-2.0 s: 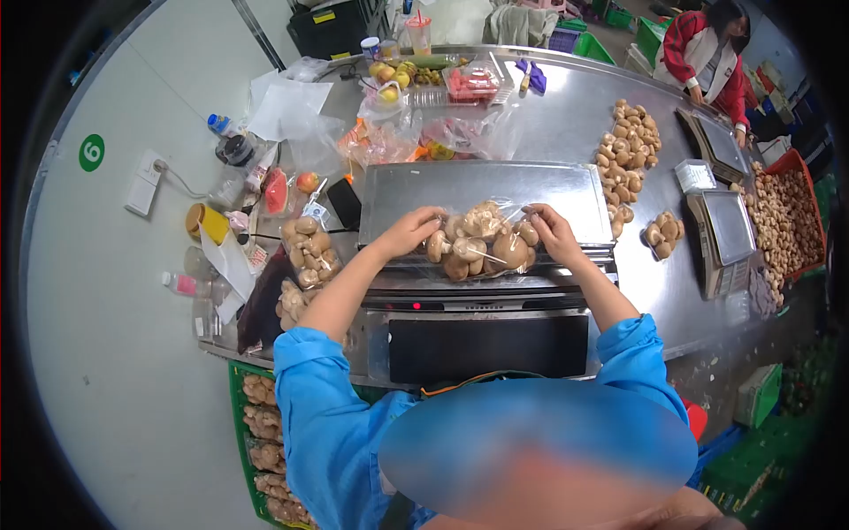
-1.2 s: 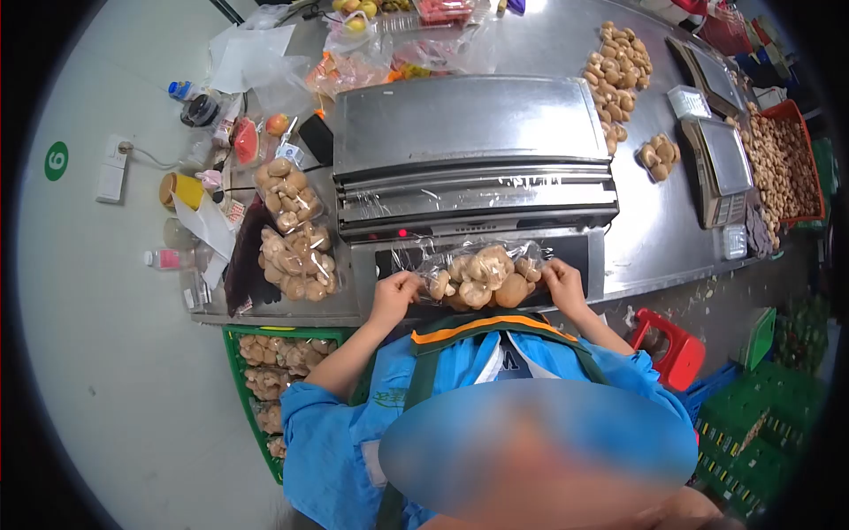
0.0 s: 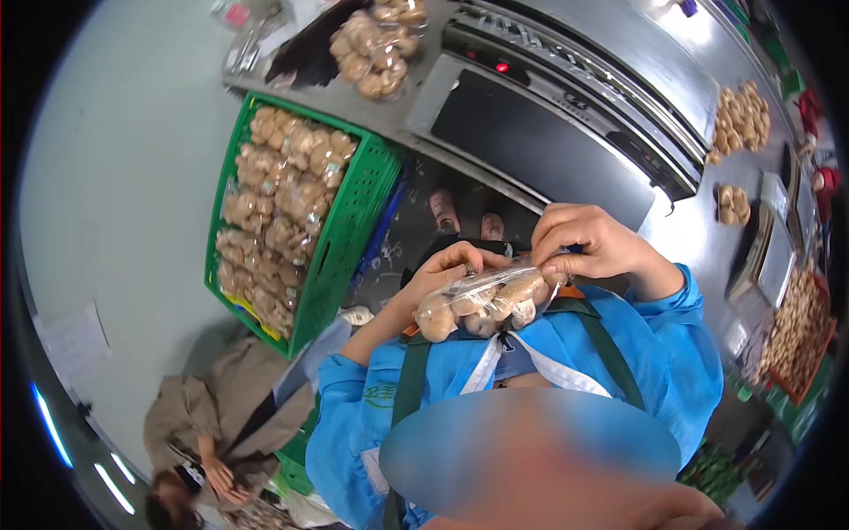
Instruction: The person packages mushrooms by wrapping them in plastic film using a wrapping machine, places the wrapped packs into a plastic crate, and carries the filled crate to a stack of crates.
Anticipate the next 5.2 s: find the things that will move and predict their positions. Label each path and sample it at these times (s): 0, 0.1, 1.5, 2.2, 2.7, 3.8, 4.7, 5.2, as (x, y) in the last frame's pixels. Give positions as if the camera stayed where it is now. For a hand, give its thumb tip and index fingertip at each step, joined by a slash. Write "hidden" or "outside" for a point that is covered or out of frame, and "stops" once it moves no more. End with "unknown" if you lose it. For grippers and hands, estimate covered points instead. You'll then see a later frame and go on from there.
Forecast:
clear tray of mushrooms: (484, 299) (471, 309) (278, 95) hidden hidden hidden hidden hidden
green crate full of mushroom packs: (289, 219) (289, 219) (217, 263) (216, 255) (261, 377) outside outside outside
left hand: (471, 263)/(477, 270) (457, 275)/(465, 281) (243, 316)/(246, 316) (261, 335)/(272, 336) (296, 412)/(311, 411) (621, 516)/(628, 508) outside outside
right hand: (547, 276)/(541, 265) (527, 280)/(526, 268) (286, 133)/(277, 121) (286, 117)/(295, 112) (204, 168)/(213, 166) outside outside outside

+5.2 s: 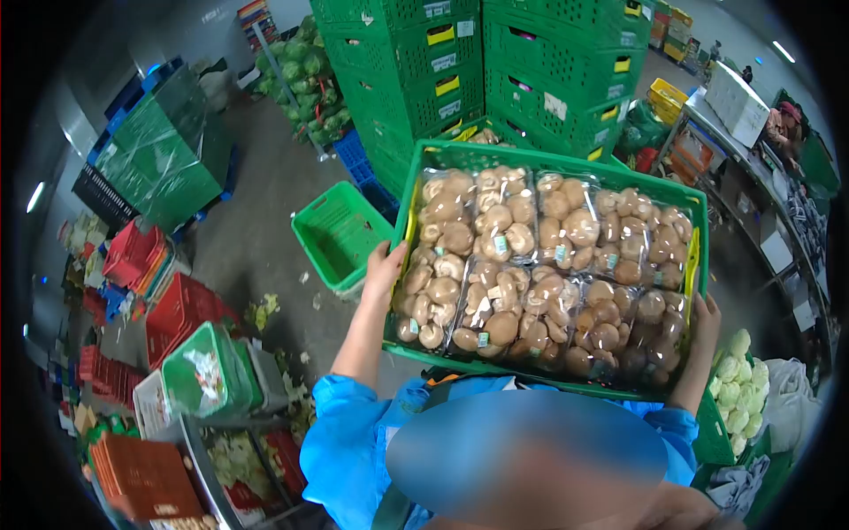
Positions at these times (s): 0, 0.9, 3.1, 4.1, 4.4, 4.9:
green crate full of mushroom packs: (547, 269) (493, 136) (527, 156) (527, 156) hidden hidden
red plastic stool: (463, 529) (463, 529) (463, 529) outside outside outside
left hand: (404, 243)/(404, 246) (445, 88)/(442, 88) (496, 197)/(510, 223) unknown
right hand: (697, 296)/(697, 290) (611, 187)/(616, 190) (408, 419)/(405, 420) outside/(488, 529) outside outside

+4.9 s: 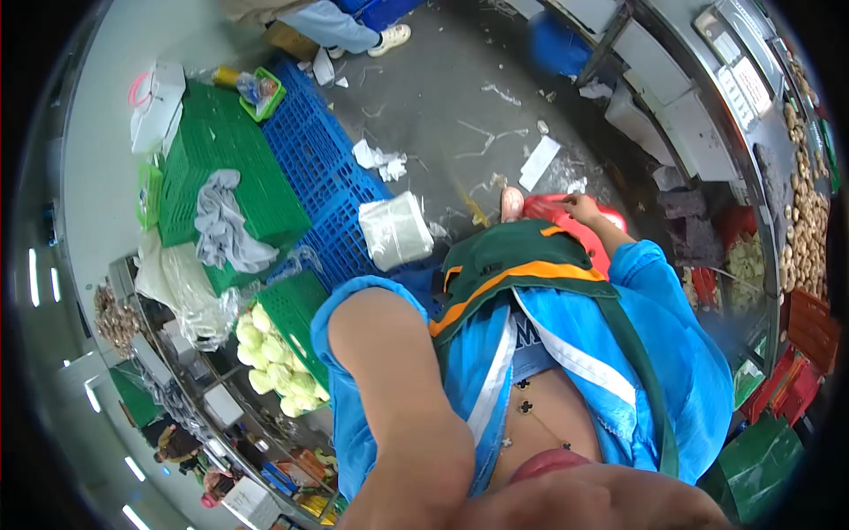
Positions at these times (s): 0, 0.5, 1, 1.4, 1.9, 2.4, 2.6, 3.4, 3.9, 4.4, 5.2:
red plastic stool: (578, 223) (578, 210) hidden hidden hidden (632, 252) stops
right hand: (564, 206)/(566, 202) (578, 173)/(580, 176) (523, 32)/(525, 33) (583, 58)/(585, 61) outside outside outside unknown

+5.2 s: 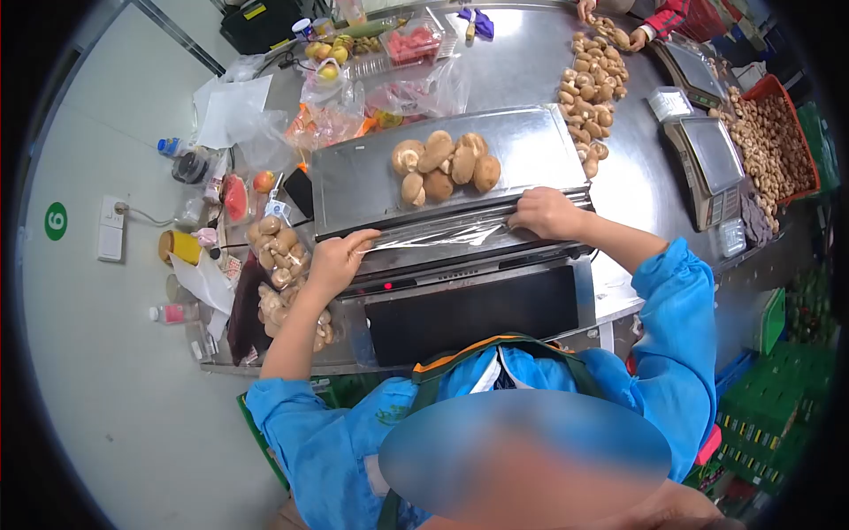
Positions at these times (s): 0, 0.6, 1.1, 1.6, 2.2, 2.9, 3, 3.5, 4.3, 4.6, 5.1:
clear tray of mushrooms: (444, 166) (444, 166) (452, 215) (473, 310) (481, 370) (421, 401) (378, 414) (345, 383) (337, 385) stops
wrapped mushroom pack: (295, 318) (295, 318) (295, 318) (295, 318) (295, 318) (295, 318) (295, 318) (295, 318) (308, 317) (303, 327) (293, 445)
wrapped mushroom pack: (279, 250) (279, 250) (279, 250) (279, 250) (279, 250) (279, 250) (279, 250) (279, 250) (276, 238) (281, 233) (245, 305)
left hand: (369, 245)/(372, 238) (382, 116)/(385, 119) (393, 206)/(395, 209) (417, 322)/(420, 323) (456, 364)/(460, 362) (412, 429)/(387, 404) (375, 426)/(353, 406) (335, 388)/(336, 384) (319, 326)/(284, 316) (313, 339)/(276, 327) (289, 440)/(271, 441)
right hand: (525, 231)/(517, 227) (483, 92)/(481, 94) (513, 183)/(500, 184) (531, 300)/(529, 303) (478, 374)/(470, 373) (428, 387)/(422, 361) (398, 418)/(385, 388) (376, 413)/(370, 400) (279, 262)/(303, 221) (283, 237)/(300, 229) (273, 310)/(271, 295)

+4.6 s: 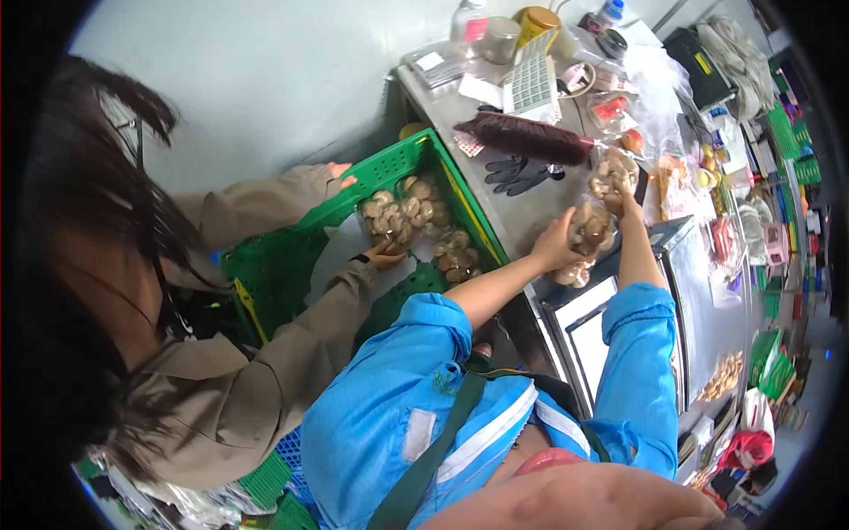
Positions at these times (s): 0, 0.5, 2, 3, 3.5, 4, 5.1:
wrapped mushroom pack: (585, 242) (380, 236) (348, 240) stops
wrapped mushroom pack: (614, 178) (641, 202) (317, 260) stops
left hand: (584, 261)/(570, 206) (396, 233)/(373, 202) (308, 268)/(302, 269) (428, 245)/(443, 232) (438, 232)/(452, 225) (429, 233)/(449, 219) (347, 242)/(320, 238)
right hand: (616, 183)/(614, 192) (646, 239)/(636, 221) (425, 305)/(425, 299) stops

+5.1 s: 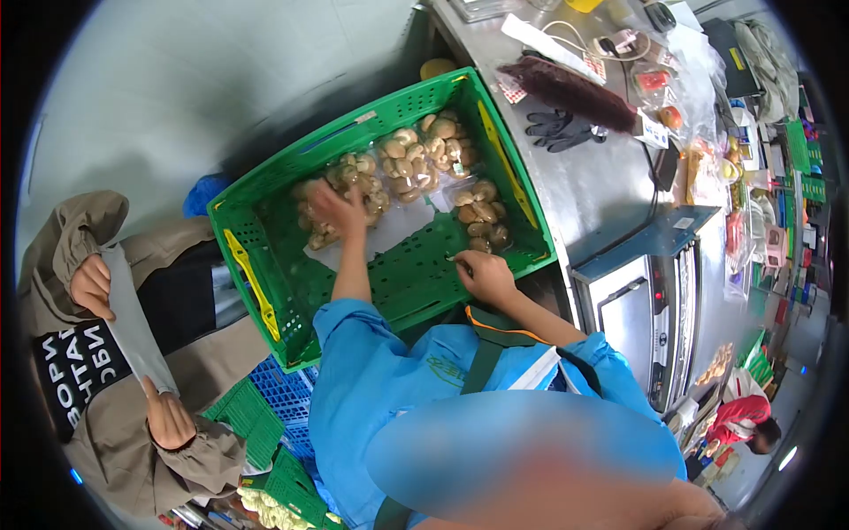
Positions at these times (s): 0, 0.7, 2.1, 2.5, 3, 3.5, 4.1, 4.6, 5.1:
clear tray of mushrooms: hidden (716, 405) (672, 414) (644, 443) (669, 448) (721, 326) (722, 318) stops
left hand: (361, 188)/(328, 183) (498, 197)/(492, 165) (631, 444)/(637, 444) (645, 421)/(653, 402) (662, 442)/(681, 425) (728, 318)/(736, 284) (710, 274)/(718, 283) (720, 327)/(736, 316) (715, 285)/(722, 294)
right hand: (463, 267)/(462, 261) (599, 372)/(595, 371) (661, 398)/(672, 394) (635, 442)/(646, 439) (661, 443)/(665, 448) (724, 342)/(729, 346) (699, 374)/(711, 366) (724, 346)/(738, 344) (708, 371)/(711, 369)

